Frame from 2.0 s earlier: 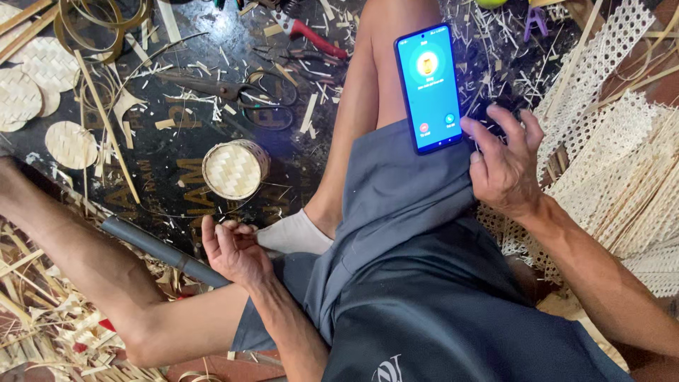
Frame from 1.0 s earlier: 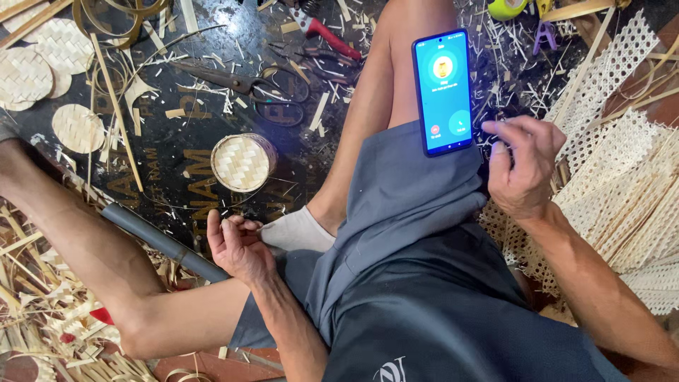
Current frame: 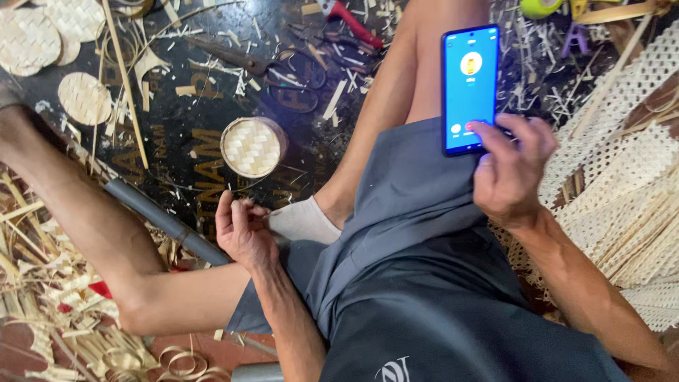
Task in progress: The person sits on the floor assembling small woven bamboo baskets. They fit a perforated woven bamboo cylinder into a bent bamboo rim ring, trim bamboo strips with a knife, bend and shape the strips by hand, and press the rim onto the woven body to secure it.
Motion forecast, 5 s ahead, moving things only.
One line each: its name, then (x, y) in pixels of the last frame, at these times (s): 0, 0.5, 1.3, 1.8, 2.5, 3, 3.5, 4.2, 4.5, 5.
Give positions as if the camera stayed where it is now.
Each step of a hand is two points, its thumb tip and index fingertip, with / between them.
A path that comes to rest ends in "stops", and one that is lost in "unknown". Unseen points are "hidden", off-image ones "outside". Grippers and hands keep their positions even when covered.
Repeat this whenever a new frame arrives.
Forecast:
long thin bamboo strip: (126, 85) (126, 85) (126, 85) (161, 87) (243, 104) (196, 171) (199, 181) (210, 213) (221, 210) (304, 225)
knife with red handle: hidden hidden outside outside outside outside (321, 28) (342, 213) (364, 215) (352, 233)
left hand: (236, 202)/(229, 191) (244, 153)/(238, 142) (180, 122)/(169, 123) (193, 146)/(188, 145) (250, 189)/(243, 186) (220, 183)/(234, 165) (228, 175)/(237, 165) (294, 199)/(291, 190) (309, 207)/(303, 198) (328, 235)/(320, 228)
right hand: (486, 150)/(479, 126) (281, 109)/(282, 100) (293, 98)/(292, 92) (261, 28)/(259, 31) (282, 2)/(280, 11) outside outside (359, 199)/(321, 183) (377, 203)/(339, 191) (361, 247)/(330, 231)

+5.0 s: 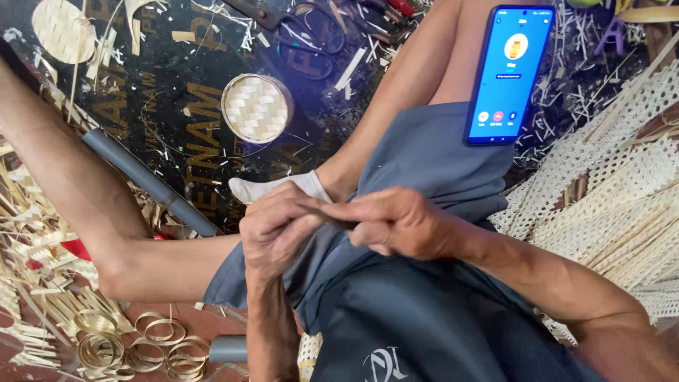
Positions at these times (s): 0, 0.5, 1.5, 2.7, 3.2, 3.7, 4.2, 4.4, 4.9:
long thin bamboo strip: (308, 208) (302, 214) (302, 212) (241, 193) (231, 216) (202, 253) (182, 316) (196, 292) (192, 259)
knife with red handle: (355, 221) (389, 165) hidden (366, 208) (364, 225) (322, 234) (271, 285) (282, 248) (304, 170)
left hand: (328, 219)/(319, 211) (346, 210)/(343, 205) (307, 215)/(309, 202) (328, 213)/(319, 198) (327, 237)/(314, 218) (307, 249)/(286, 232) (211, 314)/(205, 292) (161, 361)/(163, 343) outside/(195, 331)
right hand: (362, 235)/(329, 215) (452, 191)/(456, 168) (340, 138)/(330, 114) (395, 215)/(354, 197) (397, 223)/(354, 221) (349, 239)/(316, 234) (286, 263)/(271, 272) (284, 217)/(275, 222) (292, 120)/(312, 137)

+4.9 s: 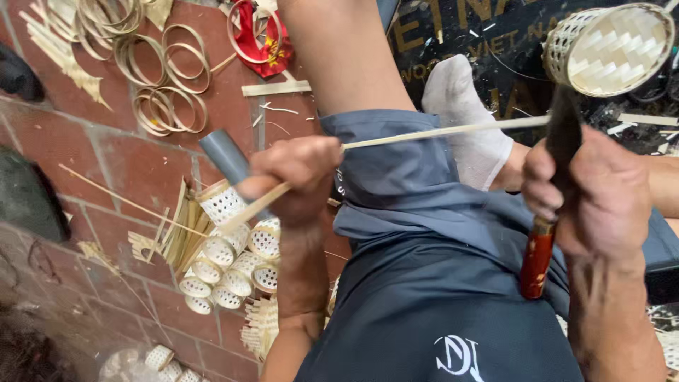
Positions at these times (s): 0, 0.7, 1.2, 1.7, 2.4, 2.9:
long thin bamboo strip: (387, 140) (149, 69) (317, 23) (391, 145) (380, 149) (350, 145)
knife with red handle: (550, 202) (599, 57) (539, 106) (507, 228) (503, 250) (491, 259)
left hand: (236, 193)/(302, 191) (212, 102)/(232, 95) (403, 103)/(408, 106) (447, 178)/(458, 161) (454, 214)/(462, 196) (439, 230)/(445, 214)
right hand: (592, 152)/(553, 168) (484, 79)/(470, 37) (487, 92)/(478, 90) (541, 174)/(476, 125) (527, 262)/(469, 205) (509, 264)/(459, 218)

